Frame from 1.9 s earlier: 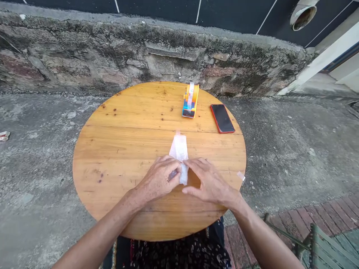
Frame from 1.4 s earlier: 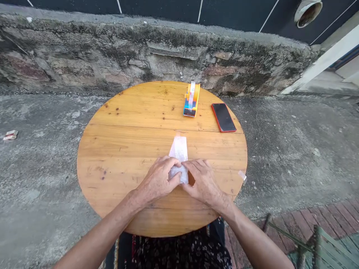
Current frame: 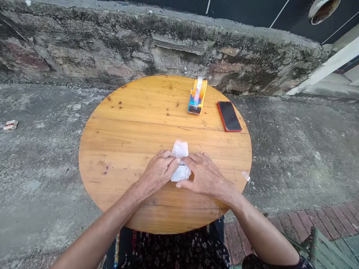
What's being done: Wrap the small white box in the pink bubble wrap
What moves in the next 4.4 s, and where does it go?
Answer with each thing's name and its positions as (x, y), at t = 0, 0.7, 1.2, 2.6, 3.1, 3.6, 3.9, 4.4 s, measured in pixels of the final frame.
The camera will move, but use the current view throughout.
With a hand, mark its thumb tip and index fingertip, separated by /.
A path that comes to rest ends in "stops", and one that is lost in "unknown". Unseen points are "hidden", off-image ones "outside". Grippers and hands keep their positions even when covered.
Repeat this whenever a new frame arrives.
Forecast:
small white box: (181, 171) (180, 163) (180, 156) (175, 174) stops
pink bubble wrap: (181, 161) (180, 159) (180, 156) (176, 169) stops
left hand: (179, 159)/(179, 169) (179, 169)/(179, 157) (175, 155)/(171, 161) (172, 175)/(174, 166) (173, 175)/(175, 165) (173, 177)/(175, 167) (173, 175)/(175, 165) (173, 174)/(175, 163)
right hand: (178, 185)/(180, 164) (181, 173)/(180, 164) (179, 160)/(180, 151) (184, 148)/(178, 149) (177, 155)/(175, 155) stops

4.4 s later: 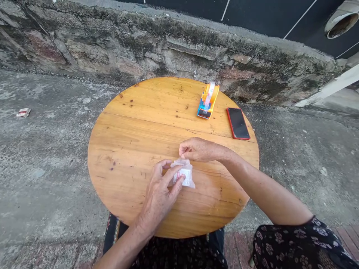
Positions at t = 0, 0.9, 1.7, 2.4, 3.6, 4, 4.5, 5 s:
right hand: (185, 157)/(184, 159) (193, 161)/(191, 166) (191, 164)/(186, 162) (184, 159)/(183, 163) (187, 166)/(191, 175) (188, 174)/(183, 173) (195, 180)/(181, 170) (202, 168)/(193, 159)

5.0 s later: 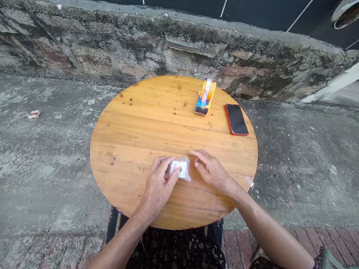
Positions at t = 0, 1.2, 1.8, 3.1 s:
left hand: (178, 169)/(177, 159) (171, 181)/(171, 162) (169, 181)/(169, 164) (170, 179)/(172, 173)
right hand: (198, 163)/(189, 154) (192, 180)/(189, 168) (191, 178)/(188, 165) (190, 176)/(187, 172)

